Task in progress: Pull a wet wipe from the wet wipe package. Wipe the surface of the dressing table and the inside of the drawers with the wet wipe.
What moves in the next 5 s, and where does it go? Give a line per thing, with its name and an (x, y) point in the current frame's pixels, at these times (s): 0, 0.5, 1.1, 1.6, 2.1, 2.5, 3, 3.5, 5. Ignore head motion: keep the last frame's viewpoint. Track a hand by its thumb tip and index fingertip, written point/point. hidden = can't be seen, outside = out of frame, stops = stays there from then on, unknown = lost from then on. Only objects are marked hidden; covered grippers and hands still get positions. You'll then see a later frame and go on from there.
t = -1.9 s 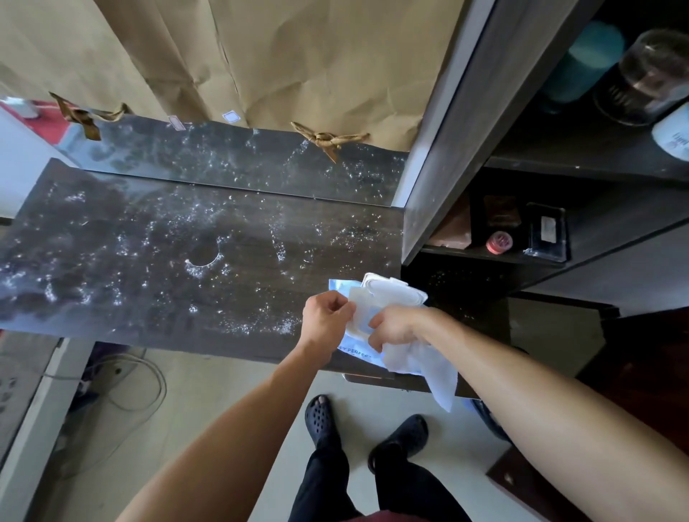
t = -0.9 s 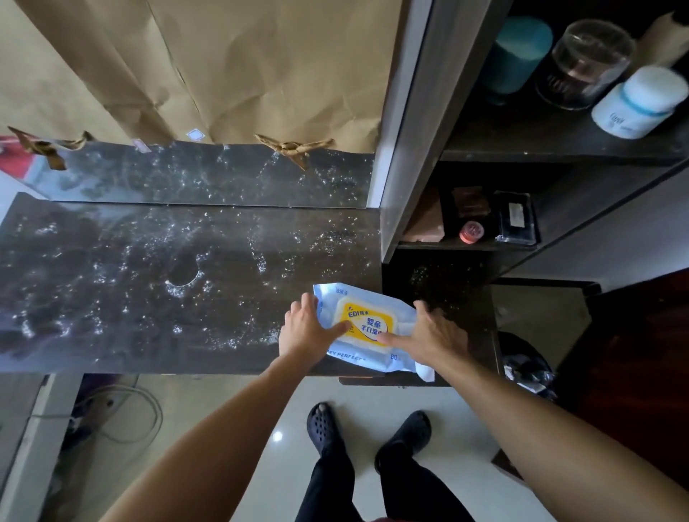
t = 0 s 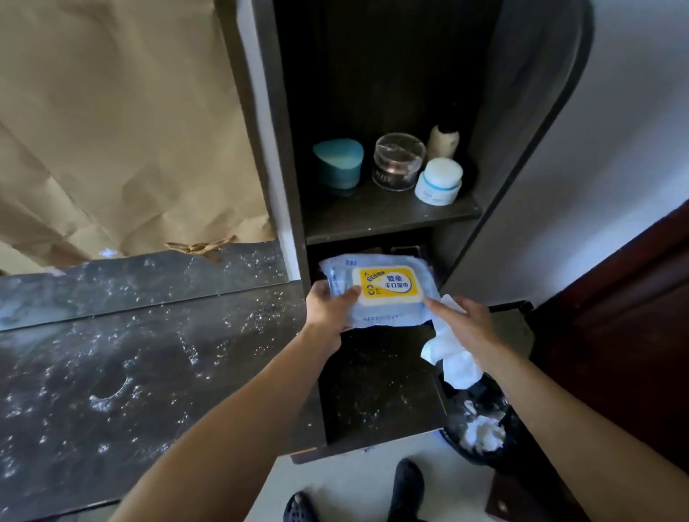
blue wet wipe package with yellow lid: (380, 288) (374, 263) (370, 264) (370, 264) hidden hidden hidden hidden hidden
white wet wipe: (452, 350) (466, 358) (335, 374) outside outside outside outside outside outside
left hand: (359, 289)/(346, 287) (350, 268)/(327, 268) (288, 399)/(291, 423) outside outside outside outside outside outside
right hand: (425, 299)/(434, 307) (430, 331)/(439, 338) (322, 341)/(319, 352) (118, 484)/(141, 499) outside outside outside outside outside

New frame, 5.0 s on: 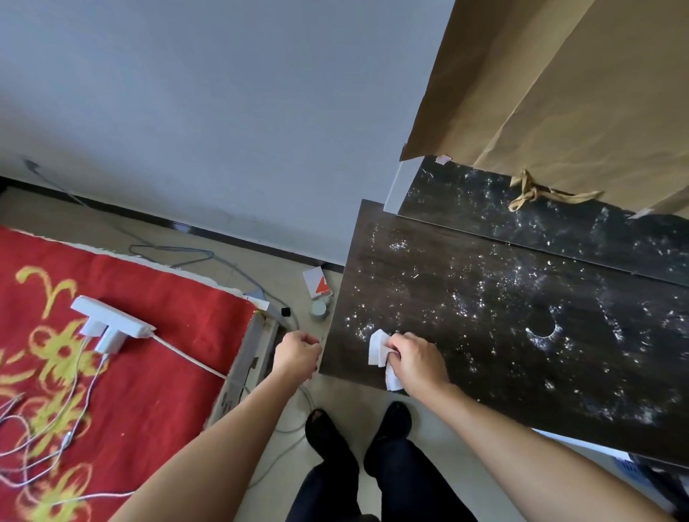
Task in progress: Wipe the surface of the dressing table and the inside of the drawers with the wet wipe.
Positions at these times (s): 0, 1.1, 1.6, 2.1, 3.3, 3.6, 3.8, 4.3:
white wet wipe: (384, 356) (359, 223) (391, 230) (395, 246) (388, 231) (407, 275) (402, 276) (404, 301)
left hand: (314, 346)/(319, 346) (314, 320)/(323, 337) (314, 319)/(324, 339) (313, 322)/(325, 341) (313, 321)/(325, 341) (319, 318)/(329, 340) (332, 291)/(335, 316) (348, 269)/(340, 287)
right hand: (395, 350)/(391, 347) (371, 226)/(361, 223) (413, 248)/(397, 234) (411, 263)/(397, 247) (404, 253)/(389, 236) (412, 284)/(407, 278) (415, 293)/(401, 275) (416, 317)/(404, 301)

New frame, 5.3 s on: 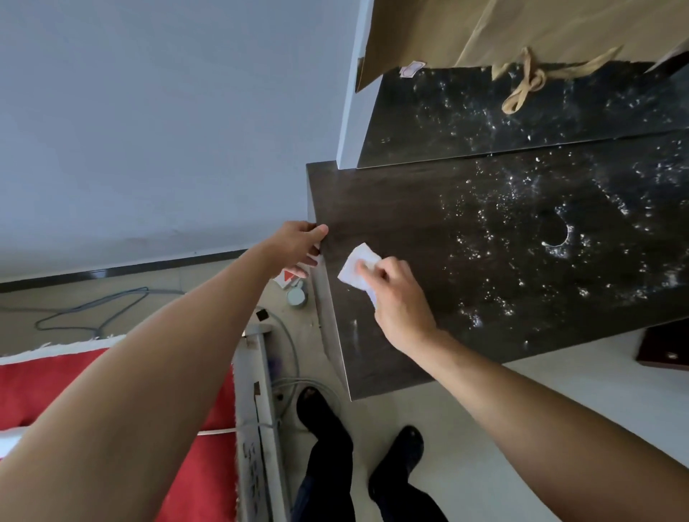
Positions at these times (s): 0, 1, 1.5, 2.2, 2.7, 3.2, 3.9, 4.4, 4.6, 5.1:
white wet wipe: (361, 269) (361, 356) (523, 207) (473, 174) (467, 205) (456, 215) (475, 343) (506, 349) (542, 278) (532, 240)
left hand: (325, 227)/(322, 240) (320, 219)/(324, 233) (349, 295)/(334, 309) (347, 295)/(332, 309) (347, 295)/(337, 309) (348, 295)/(340, 313) (349, 297)/(336, 312) (348, 296)/(333, 310) (347, 297)/(331, 310) (437, 321)/(412, 303)
right hand: (387, 297)/(364, 268) (383, 366)/(362, 349) (539, 227)/(524, 205) (489, 187)/(474, 170) (479, 218)/(467, 200) (465, 237)/(457, 219) (494, 362)/(474, 342) (507, 370)/(507, 367) (556, 307)/(541, 282) (540, 270)/(533, 243)

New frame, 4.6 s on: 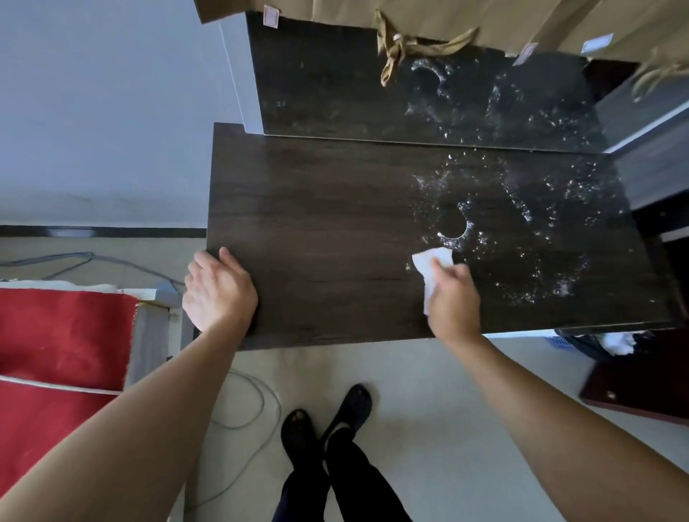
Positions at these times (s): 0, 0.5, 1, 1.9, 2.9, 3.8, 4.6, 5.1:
white wet wipe: (432, 267) (429, 229) (427, 204) (459, 191) (404, 192) (396, 281) (523, 282) (510, 250)
left hand: (220, 250)/(209, 266) (310, 288)/(294, 271) (311, 287)/(291, 270) (312, 282)/(289, 270) (311, 281)/(291, 271) (314, 285)/(295, 271) (394, 286)/(381, 265) (393, 288)/(382, 267)
right hand: (441, 297)/(432, 271) (433, 259)/(430, 233) (438, 236)/(429, 209) (473, 207)/(459, 188) (418, 202)/(407, 192) (418, 305)/(396, 282) (531, 309)/(519, 288) (521, 274)/(505, 255)

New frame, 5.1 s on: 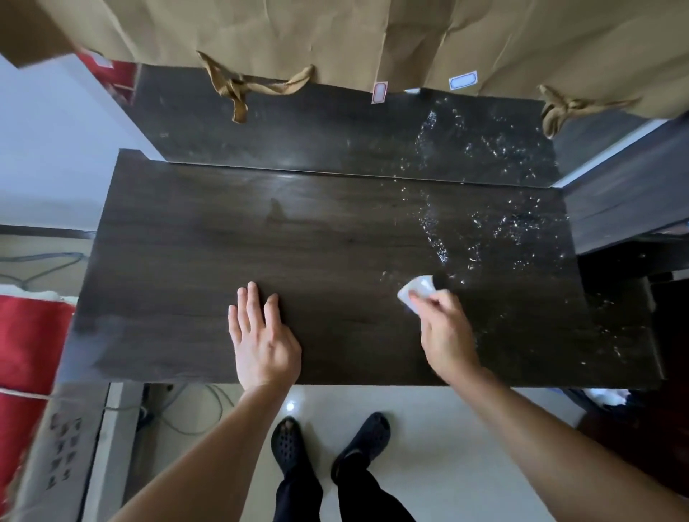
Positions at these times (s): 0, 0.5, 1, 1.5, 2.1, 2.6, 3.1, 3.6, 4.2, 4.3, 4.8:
white wet wipe: (417, 293) (404, 273) (425, 301) (454, 249) (442, 191) (427, 185) (382, 184) (384, 196) (393, 348) (431, 365) (454, 366)
left hand: (273, 326)/(269, 302) (273, 325)/(269, 302) (275, 326)/(269, 300) (308, 265)/(293, 242) (309, 266)/(296, 244) (302, 263)/(298, 239) (300, 262)/(298, 239) (300, 263)/(299, 240) (312, 283)/(311, 255) (324, 303)/(321, 275) (366, 329)/(350, 302)
right hand: (426, 320)/(409, 298) (420, 300)/(398, 278) (440, 319)/(425, 303) (458, 281)/(449, 260) (435, 216)/(433, 192) (419, 206)/(424, 186) (383, 209)/(379, 184) (393, 224)/(374, 199) (413, 374)/(386, 349) (453, 399)/(424, 366) (481, 385)/(451, 366)

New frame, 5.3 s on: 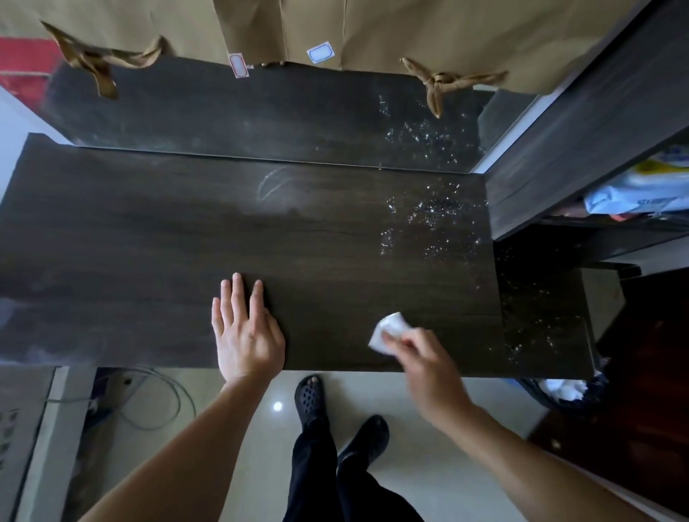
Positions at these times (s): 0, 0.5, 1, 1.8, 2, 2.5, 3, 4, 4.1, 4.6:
white wet wipe: (389, 333) (393, 305) (385, 285) (437, 214) (385, 204) (399, 184) (391, 194) (416, 177) (361, 175) (339, 176)
left hand: (261, 313)/(252, 287) (260, 312)/(252, 286) (262, 314)/(253, 286) (275, 279)/(262, 256) (275, 275)/(262, 253) (276, 273)/(264, 251) (277, 271)/(267, 250) stops
right hand: (408, 355)/(386, 332) (412, 330)/(392, 305) (406, 310)/(386, 285) (436, 244)/(432, 224) (395, 231)/(381, 208) (396, 214)/(398, 188) (398, 225)/(389, 199) (404, 189)/(411, 176) (361, 195)/(359, 175) (348, 202)/(338, 184)

